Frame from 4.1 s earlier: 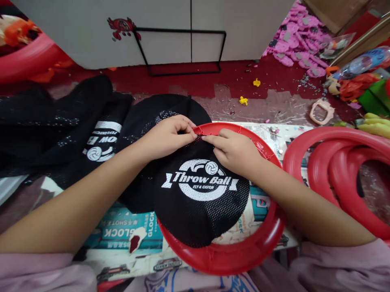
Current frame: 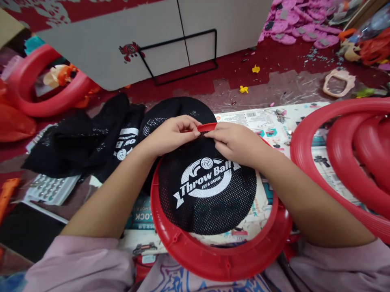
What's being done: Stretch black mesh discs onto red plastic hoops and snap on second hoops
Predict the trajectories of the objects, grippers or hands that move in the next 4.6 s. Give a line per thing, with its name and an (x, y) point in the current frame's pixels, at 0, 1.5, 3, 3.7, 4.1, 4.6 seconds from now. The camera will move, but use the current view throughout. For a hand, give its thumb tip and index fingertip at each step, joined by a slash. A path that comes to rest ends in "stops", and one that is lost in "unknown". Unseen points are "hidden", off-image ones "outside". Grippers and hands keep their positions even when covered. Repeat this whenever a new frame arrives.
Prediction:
red plastic hoop: (219, 264) (221, 258) (213, 268) (215, 271) (214, 273) (211, 269)
left hand: (201, 135)/(197, 138) (204, 141)/(215, 132) (205, 137)/(205, 141) (206, 136)/(204, 139) (204, 138)/(204, 140) (200, 141)/(201, 130)
right hand: (216, 140)/(204, 138) (228, 137)/(219, 135) (225, 144)/(215, 144) (224, 144)/(215, 140) (222, 145)/(213, 142) (227, 148)/(220, 150)

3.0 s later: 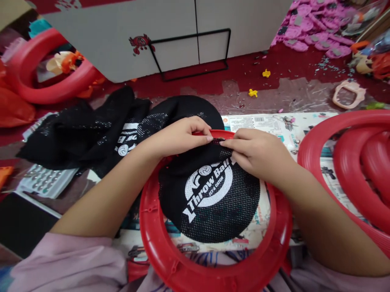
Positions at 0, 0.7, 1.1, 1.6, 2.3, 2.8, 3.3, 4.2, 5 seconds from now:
left hand: (213, 138)/(211, 143) (213, 137)/(210, 140) (210, 140)/(210, 141) (206, 142)/(208, 131) (214, 144)/(214, 142) (215, 140)/(211, 141) (213, 138)/(210, 140) (205, 141)/(207, 131) (209, 141)/(209, 141)
right hand: (233, 147)/(221, 146) (231, 147)/(221, 142) (229, 148)/(219, 144) (234, 151)/(226, 153) (230, 147)/(222, 148) (231, 146)/(219, 143) (230, 146)/(219, 141) (234, 154)/(226, 152) (227, 149)/(218, 148)

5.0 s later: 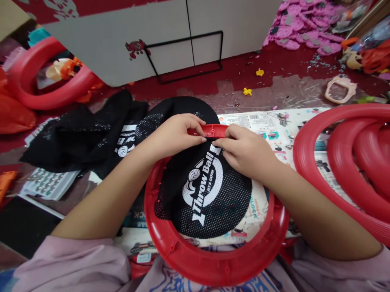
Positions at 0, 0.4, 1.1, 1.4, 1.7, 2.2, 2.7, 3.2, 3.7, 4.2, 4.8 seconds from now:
red plastic hoop: (216, 268) (217, 267) (216, 268) (216, 268) (215, 268) (217, 268) (211, 270) (212, 263) (213, 259) (215, 260) (215, 266)
left hand: (206, 139)/(206, 139) (208, 139)/(202, 139) (207, 134)/(204, 137) (206, 133)/(204, 137) (207, 132)/(205, 135) (205, 135)/(201, 139) (199, 137)/(197, 138) (212, 134)/(212, 136) (209, 134)/(207, 137) (209, 134)/(205, 140) (209, 136)/(204, 142)
right hand: (223, 146)/(215, 146) (223, 141)/(212, 140) (224, 142)/(211, 137) (224, 141)/(212, 137) (224, 140)/(213, 136) (225, 142)/(216, 139) (228, 151)/(224, 153) (230, 152)/(223, 156) (224, 147)/(213, 141) (224, 146)/(216, 140) (225, 148)/(219, 146)

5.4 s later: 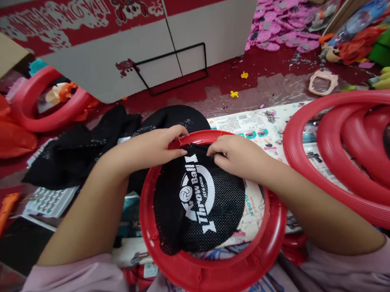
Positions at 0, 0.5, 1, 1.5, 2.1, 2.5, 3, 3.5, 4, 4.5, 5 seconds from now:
left hand: (188, 152)/(189, 143) (199, 142)/(196, 145) (202, 141)/(198, 144) (202, 139)/(199, 143) (203, 139)/(199, 145) (203, 139)/(199, 146) (199, 139)/(198, 142) (206, 143)/(208, 145) (204, 146)/(206, 146) (203, 141)/(202, 144) (203, 140)/(201, 143)
right hand: (218, 156)/(207, 158) (219, 148)/(205, 147) (222, 147)/(209, 148) (216, 145)/(210, 145) (218, 144)/(212, 144) (219, 143)/(216, 144) (222, 153)/(216, 153) (221, 152)/(214, 153) (222, 150)/(213, 150) (221, 148)/(211, 145) (220, 147)/(211, 143)

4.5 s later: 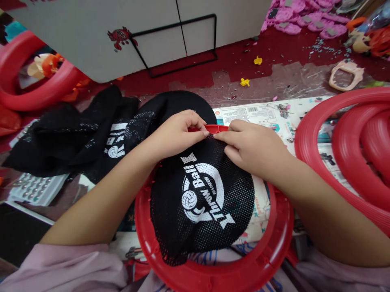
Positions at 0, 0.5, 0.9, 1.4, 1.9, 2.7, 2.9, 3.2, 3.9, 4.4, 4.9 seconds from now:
red plastic hoop: (213, 278) (214, 278) (214, 279) (219, 263) (223, 276) (223, 274) (223, 275) (222, 275) (224, 281) (221, 286) (221, 286)
black mesh disc with Throw Ball logo: (202, 195) (203, 194) (202, 196) (204, 184) (205, 195) (206, 192) (206, 192) (206, 192) (207, 198) stops
left hand: (208, 133)/(205, 136) (207, 132)/(205, 135) (207, 132)/(206, 135) (194, 133)/(196, 116) (200, 138)/(200, 134) (201, 130)/(200, 132) (201, 128)/(198, 131) (202, 127)/(198, 134) (202, 124)/(204, 125) (208, 131)/(206, 136) (207, 128)/(202, 135)
right hand: (227, 142)/(216, 137) (227, 141)/(216, 136) (227, 144)/(219, 142) (228, 159)/(234, 151) (217, 152)/(212, 141) (226, 141)/(215, 138) (226, 140)/(214, 136) (226, 139)/(214, 135) (226, 144)/(215, 142) (227, 138)/(215, 137) (227, 136)/(215, 134)

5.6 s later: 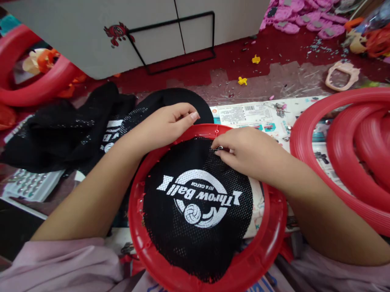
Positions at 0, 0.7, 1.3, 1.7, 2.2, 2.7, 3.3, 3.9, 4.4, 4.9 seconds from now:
red plastic hoop: (210, 286) (210, 283) (209, 283) (210, 284) (206, 282) (207, 280) (209, 271) (209, 271) (208, 274) (211, 277)
black mesh disc with Throw Ball logo: (198, 204) (200, 200) (200, 199) (200, 199) (196, 201) (196, 199) (201, 192) (201, 194) (199, 199) (205, 200)
left hand: (200, 117)/(199, 124) (204, 131)/(202, 136) (202, 129)/(200, 134) (202, 130)/(198, 135) (192, 137)/(197, 123) (198, 134)/(200, 134) (200, 126)/(196, 131) (200, 127)/(196, 131) (204, 129)/(205, 134) (205, 131)/(202, 137)
right hand: (221, 150)/(213, 151) (222, 138)/(214, 137) (217, 136)/(210, 136) (216, 137)/(211, 138) (224, 161)/(221, 167) (220, 144)/(207, 143) (222, 136)/(212, 136) (220, 138)/(211, 134) (217, 142)/(219, 141) (221, 136)/(223, 140)

